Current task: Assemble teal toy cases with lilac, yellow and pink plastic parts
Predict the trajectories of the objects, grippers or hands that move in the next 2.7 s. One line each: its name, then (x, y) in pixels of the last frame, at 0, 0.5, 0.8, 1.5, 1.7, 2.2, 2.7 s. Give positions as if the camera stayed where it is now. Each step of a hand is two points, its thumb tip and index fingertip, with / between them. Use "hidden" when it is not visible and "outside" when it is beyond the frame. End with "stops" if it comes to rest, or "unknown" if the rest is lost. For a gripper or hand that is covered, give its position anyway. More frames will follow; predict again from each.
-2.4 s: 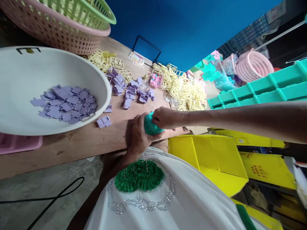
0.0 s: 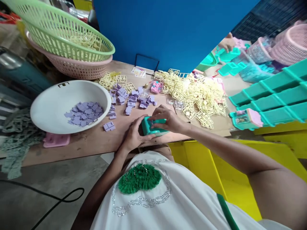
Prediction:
teal toy case: (153, 126) (156, 125) (158, 124) (168, 127) stops
small lilac plastic part: (129, 110) (129, 110) (129, 110) (135, 112) (142, 114) (150, 113) (152, 113)
left hand: (155, 135)/(147, 116) (153, 136)/(146, 116) (154, 136)/(148, 114) (137, 109)/(137, 112) (146, 109)/(145, 115) (150, 109)/(149, 111) (153, 112)/(149, 112)
right hand: (150, 127)/(148, 123) (151, 125)/(150, 122) (151, 125)/(149, 122) (159, 114)/(155, 105) (154, 120)/(153, 100) (163, 110)/(158, 114) (160, 120)/(155, 108)

